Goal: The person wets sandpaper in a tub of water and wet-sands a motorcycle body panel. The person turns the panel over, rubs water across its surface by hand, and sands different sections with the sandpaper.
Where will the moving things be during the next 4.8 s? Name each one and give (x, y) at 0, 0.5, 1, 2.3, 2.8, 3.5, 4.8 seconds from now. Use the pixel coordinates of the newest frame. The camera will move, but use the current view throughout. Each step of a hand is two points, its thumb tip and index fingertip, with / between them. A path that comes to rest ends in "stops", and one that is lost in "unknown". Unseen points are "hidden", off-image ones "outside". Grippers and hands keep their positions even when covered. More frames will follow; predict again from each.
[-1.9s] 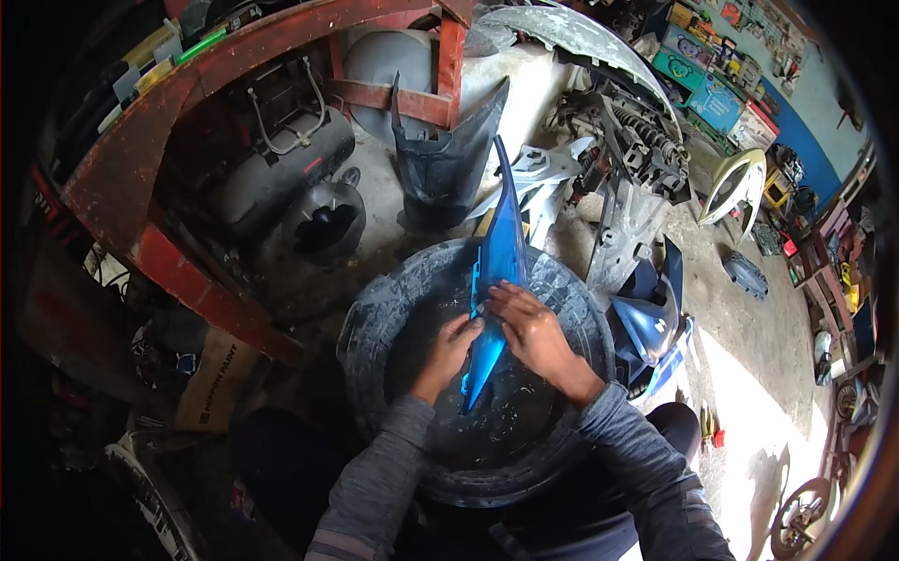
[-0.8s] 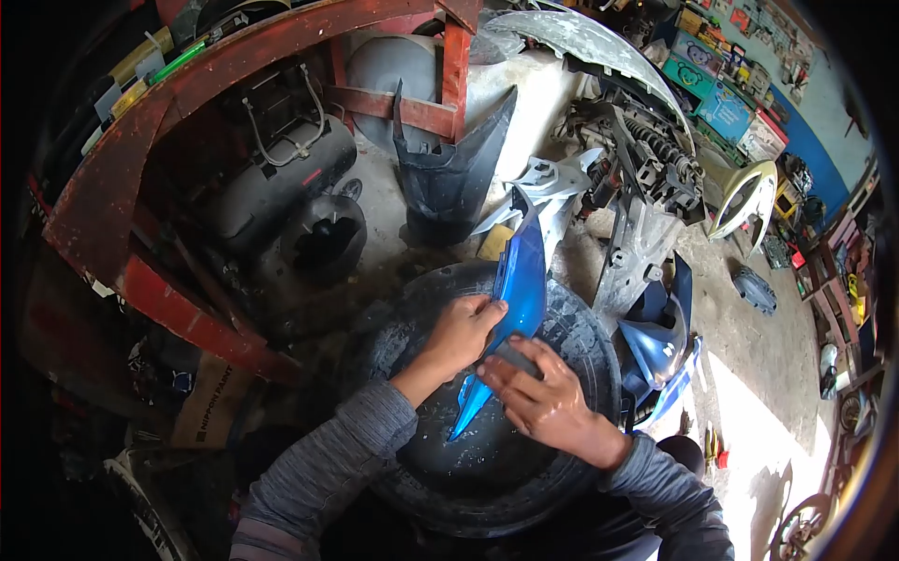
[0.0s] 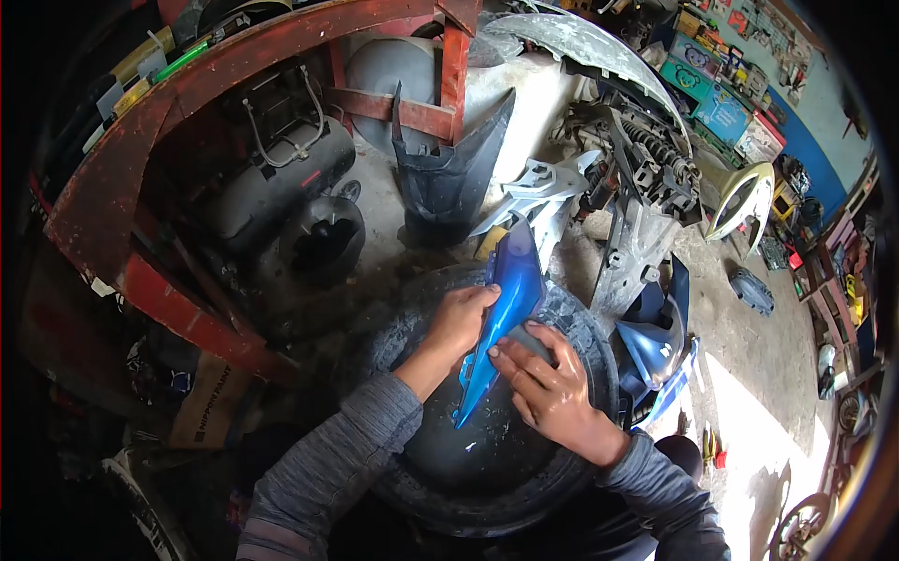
grey sandpaper piece with tan backing: (527, 345) (521, 360) (520, 374) (529, 368) (529, 383) (530, 363) (520, 387)
left hand: (494, 284)/(505, 301) (480, 283)/(494, 300) (476, 287)/(494, 308) (479, 284)/(495, 303) (480, 284)/(492, 301) (476, 280)/(488, 300) (483, 274)/(488, 299)
right hand: (517, 385)/(496, 353) (511, 400)/(492, 365) (509, 415)/(488, 380) (514, 411)/(499, 372) (521, 407)/(503, 368) (517, 404)/(500, 365) (507, 426)/(487, 391)

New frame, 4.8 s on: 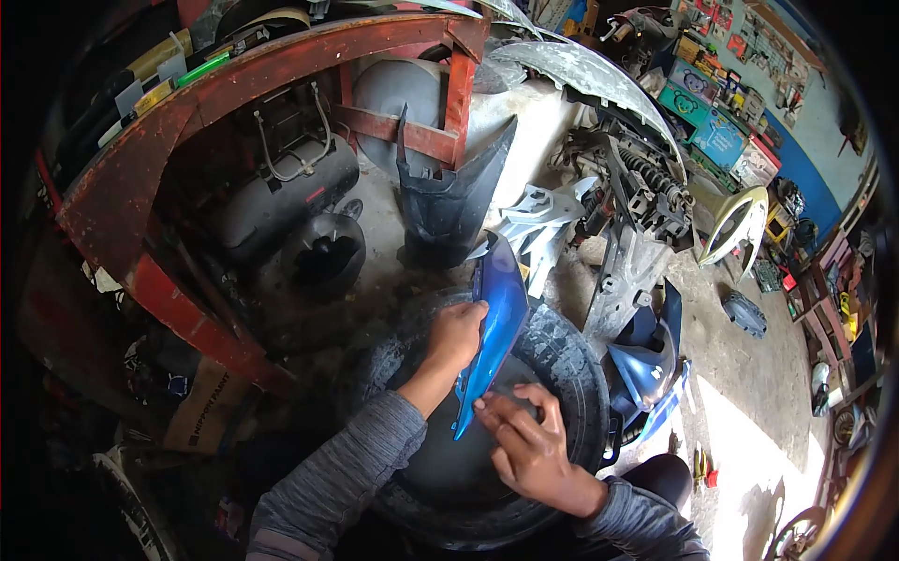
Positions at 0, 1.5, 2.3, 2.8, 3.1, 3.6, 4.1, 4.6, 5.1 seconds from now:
glossy blue motorcycle side panel: (500, 316) (501, 315) (488, 300) (493, 307) (495, 308) (494, 306) (492, 311) (496, 288) (496, 294)
grey sandpaper piece with tan backing: (514, 403) (527, 374) (510, 418) (493, 328) (530, 389) (502, 405) (509, 428) (496, 382) (504, 366)
left hand: (481, 296)/(485, 320) (484, 300)/(487, 321) (456, 343)/(461, 352) (492, 365)/(488, 368) (484, 358)/(480, 348) (485, 343)/(481, 333) (485, 326)/(481, 324) (485, 337)/(473, 325) (485, 334)/(472, 322)
right hand: (502, 439)/(483, 405) (511, 407)/(497, 374) (500, 416)/(502, 410) (512, 332)/(506, 317) (538, 371)/(534, 364) (500, 391)/(494, 387) (508, 414)/(507, 406) (499, 389)/(498, 378) (518, 422)/(523, 410)

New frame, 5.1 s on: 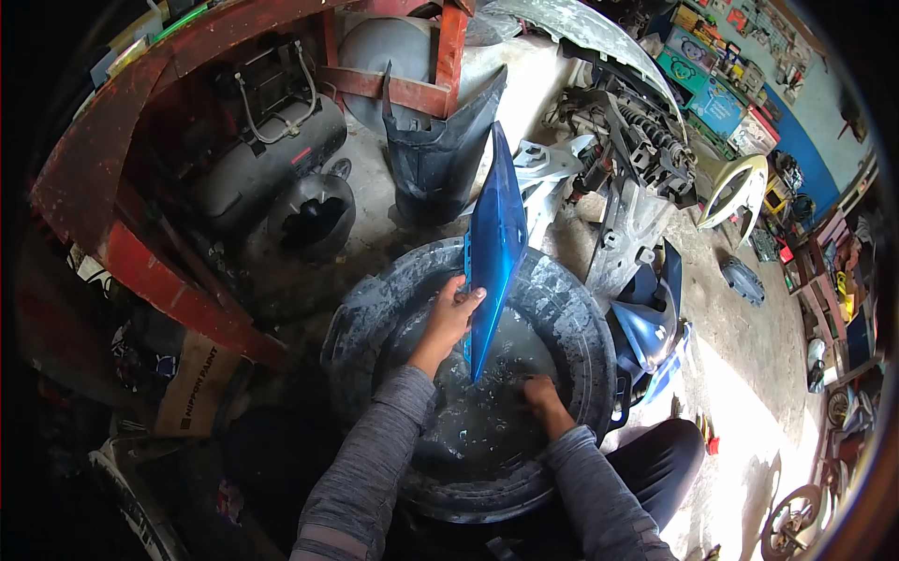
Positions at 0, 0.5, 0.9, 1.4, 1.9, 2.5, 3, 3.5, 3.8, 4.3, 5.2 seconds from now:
glossy blue motorcycle side panel: (496, 245) (498, 245) (511, 242) (524, 225) (516, 215) (457, 209) (478, 206) (491, 202) (480, 216) (471, 235) (471, 278)
grey sandpaper piece with tan backing: (507, 321) (516, 302) (521, 340) (534, 364) (529, 362) (514, 384) (501, 396) (515, 384) (532, 372) (540, 364) (542, 312)
left hand: (485, 287)/(470, 277) (472, 297)/(469, 285) (497, 306)/(476, 281) (515, 287)/(478, 266) (517, 306)/(481, 266) (449, 215)/(444, 239) (465, 216)/(450, 247) (478, 227)/(475, 246) (477, 219)/(466, 258) (431, 181)/(451, 246) (466, 289)/(451, 265)
right hand: (520, 383)/(524, 370) (515, 293)/(509, 286) (517, 330)/(516, 322) (529, 347)/(530, 341) (525, 345)/(526, 342) (509, 381)/(497, 374) (506, 390)/(491, 385) (517, 371)/(506, 364) (530, 358)/(521, 353) (537, 354)/(526, 348) (542, 304)/(540, 301)

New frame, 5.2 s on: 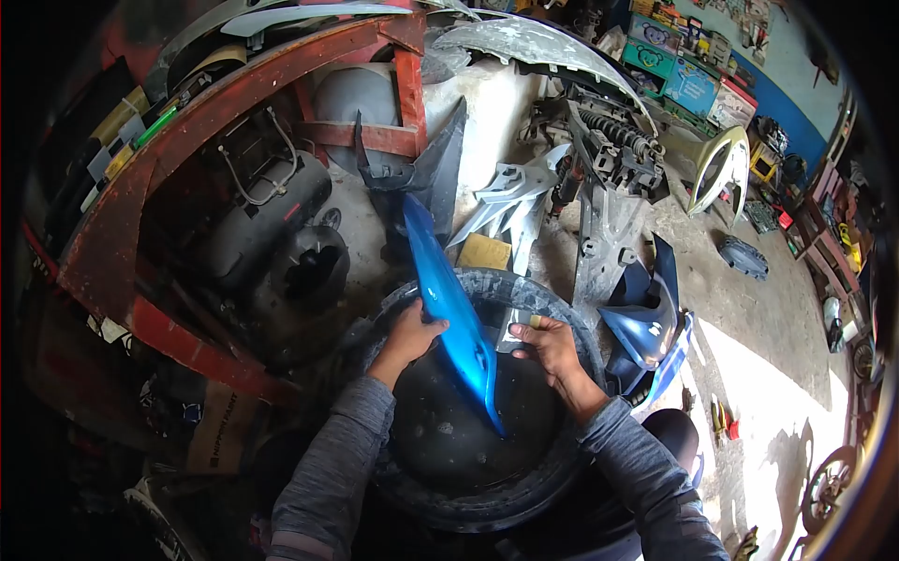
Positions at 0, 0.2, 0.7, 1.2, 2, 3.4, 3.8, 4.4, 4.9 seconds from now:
grey sandpaper piece with tan backing: (515, 331) (515, 328) (505, 318) (514, 313) (547, 293) stops
grey sandpaper piece with tan backing: hidden hidden (492, 326) (504, 328) (482, 344) (490, 322) (493, 337) (510, 317) (509, 297)
left hand: (446, 319)/(432, 299) (449, 321)/(420, 285) (478, 329)/(485, 301) (477, 331)/(487, 303) (489, 314)/(478, 297) (488, 311)/(474, 291) (478, 288)/(482, 307) (487, 295)/(495, 301) (513, 319)/(507, 298)
right hand: (515, 323)/(514, 321) (508, 319)/(514, 318) (524, 312)/(522, 300) (543, 305)/(534, 294) (540, 325)/(537, 310) (510, 314)/(510, 296) (504, 324)/(499, 306) (545, 279)/(522, 295) (547, 276)/(519, 280)

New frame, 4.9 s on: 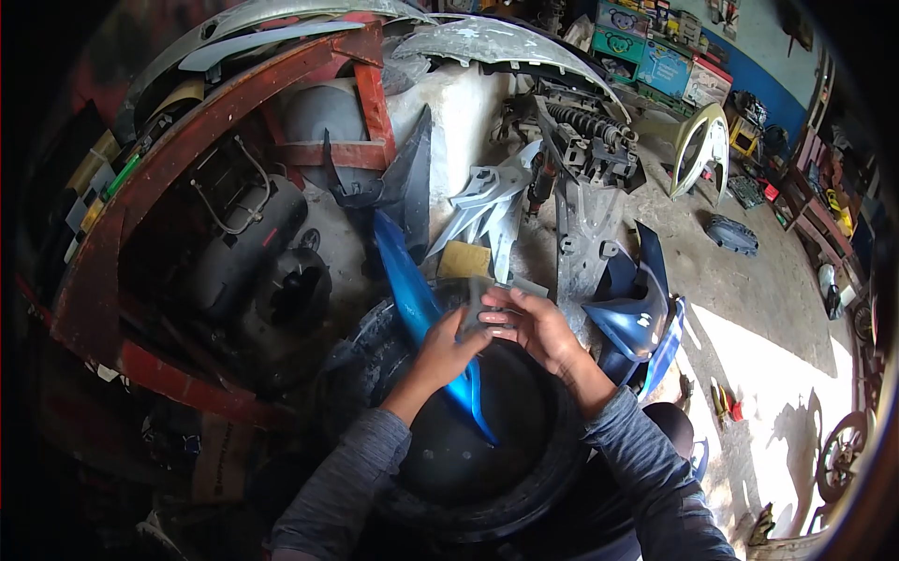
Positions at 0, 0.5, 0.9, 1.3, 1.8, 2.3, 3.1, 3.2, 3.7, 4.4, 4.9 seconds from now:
glossy blue motorcycle side panel: (423, 311) (423, 311) (423, 311) (434, 324) (433, 316) (500, 297) (386, 313) (385, 303) (369, 301) (363, 292) (392, 290)
grey sandpaper piece with tan backing: (476, 310) (490, 267) (484, 275) (481, 291) stops
left hand: (487, 330)/(480, 308) (478, 288)/(470, 258) (468, 300)/(461, 263) (422, 310)/(400, 297) (446, 342)/(431, 336) (499, 320)/(486, 321) (399, 329)/(395, 310) (401, 325)/(399, 307) (381, 323)/(384, 304) (374, 320)/(373, 292) (397, 326)/(404, 304)
right hand: (516, 284)/(490, 289) (496, 313)/(489, 283) (494, 308)/(488, 296) (464, 332)/(472, 313) (462, 354)/(457, 340) (517, 346)/(510, 323) (473, 351)/(452, 357) (447, 317)/(428, 322) (512, 398)/(504, 399) (426, 363)/(438, 330) (435, 374)/(465, 332)

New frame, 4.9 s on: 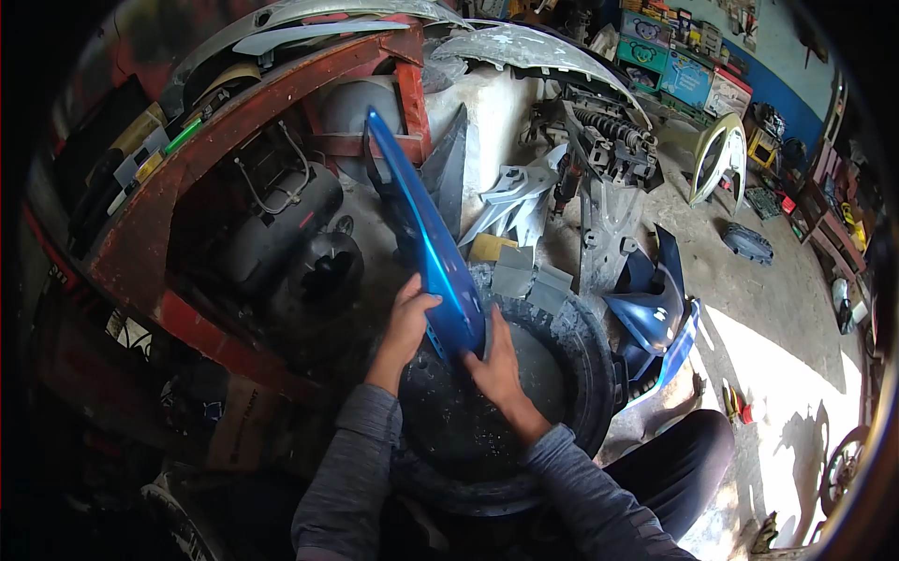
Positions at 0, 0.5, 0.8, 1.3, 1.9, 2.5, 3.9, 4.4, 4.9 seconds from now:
glossy blue motorcycle side panel: (435, 259) (426, 276) (426, 266) (424, 265) (422, 258) (446, 261) (418, 215) (391, 239) (384, 246)
left hand: (437, 294)/(444, 274) (414, 267)/(419, 270) (401, 247)/(418, 247) (412, 262)/(418, 266) (426, 267)/(427, 269) (454, 281)/(442, 278) (424, 217)/(422, 201) (395, 239)/(399, 228) (396, 244)/(402, 236)
right hand: (467, 343)/(497, 306) (460, 351)/(493, 315) (484, 386)/(496, 368) (497, 314)/(480, 325) (527, 374)/(522, 375) (464, 278)/(450, 233) (475, 305)/(492, 271) (521, 362)/(515, 366) (427, 363)/(459, 330)

